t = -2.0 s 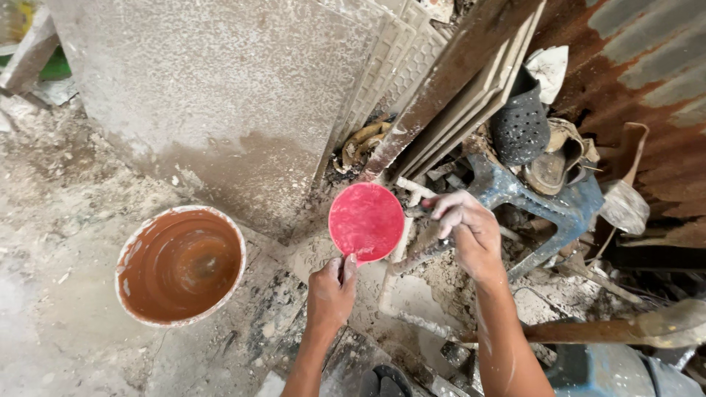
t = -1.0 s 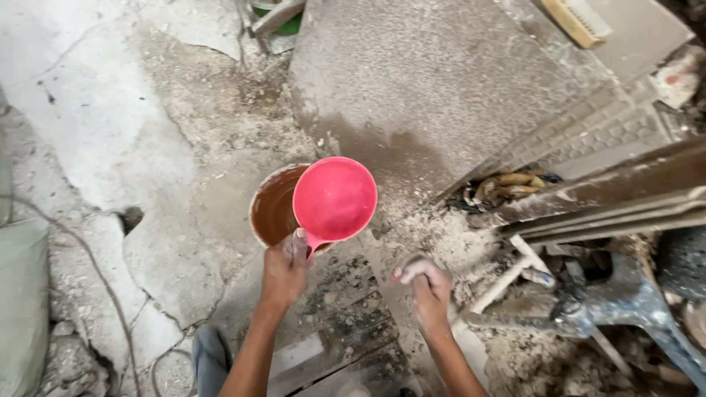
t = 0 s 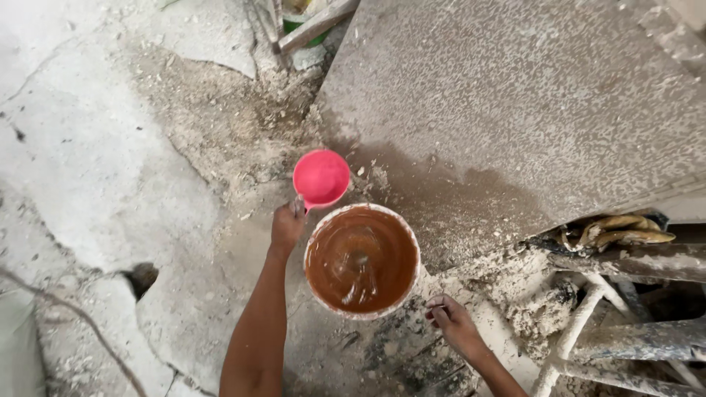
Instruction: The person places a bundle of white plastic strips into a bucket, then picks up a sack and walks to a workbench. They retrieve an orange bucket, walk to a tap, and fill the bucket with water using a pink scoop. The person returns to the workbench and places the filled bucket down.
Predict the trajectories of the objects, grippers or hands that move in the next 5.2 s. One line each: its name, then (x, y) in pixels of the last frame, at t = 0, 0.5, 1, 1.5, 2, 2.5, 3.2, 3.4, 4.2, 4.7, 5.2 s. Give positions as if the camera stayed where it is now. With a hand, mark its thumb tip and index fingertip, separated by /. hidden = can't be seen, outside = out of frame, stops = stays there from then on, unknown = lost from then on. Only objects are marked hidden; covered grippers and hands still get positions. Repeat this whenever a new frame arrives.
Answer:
orange bucket with white-crusted rim: (362, 261) (361, 260) (360, 258) (380, 294) hidden hidden hidden hidden hidden hidden hidden
left hand: (303, 196)/(304, 211) (309, 204)/(310, 215) (310, 244)/(303, 248) (307, 268)/(304, 283) unknown
right hand: (434, 306)/(426, 309) (411, 267)/(420, 258) (401, 240)/(409, 252) (450, 262)/(452, 274) (507, 351)/(497, 375) unknown

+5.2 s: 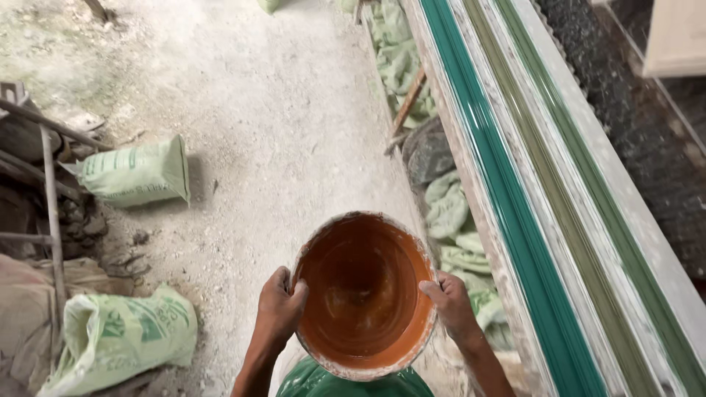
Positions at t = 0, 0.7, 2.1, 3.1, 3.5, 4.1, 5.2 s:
orange bucket with white-crusted rim: (364, 294) (326, 75) outside outside stops
left hand: (305, 282)/(292, 295) (280, 104)/(274, 110) outside (288, 2)/(285, 6) (291, 4)/(279, 6) outside outside
right hand: (423, 284)/(418, 290) (376, 103)/(377, 110) outside (313, 15)/(315, 22) (312, 20)/(316, 27) outside outside

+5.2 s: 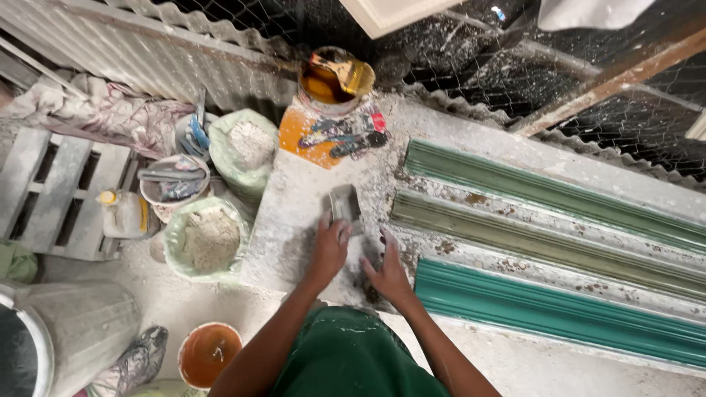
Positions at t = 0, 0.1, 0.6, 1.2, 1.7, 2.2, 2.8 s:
small grey rectangular plastic container: (345, 208) (344, 219) (305, 203) (240, 206) (208, 216) (195, 217) (190, 204)
left hand: (350, 229)/(347, 222) (349, 235)/(345, 226) (289, 194)/(294, 190) (228, 198)/(222, 204) (195, 209)/(202, 206) (199, 200)/(190, 210) (215, 190)/(175, 205)
right hand: (362, 259)/(382, 230) (349, 252)/(372, 220) (342, 214)/(333, 198) (270, 192)/(271, 190) (214, 194)/(216, 208) (211, 195)/(205, 213) (225, 192)/(218, 209)

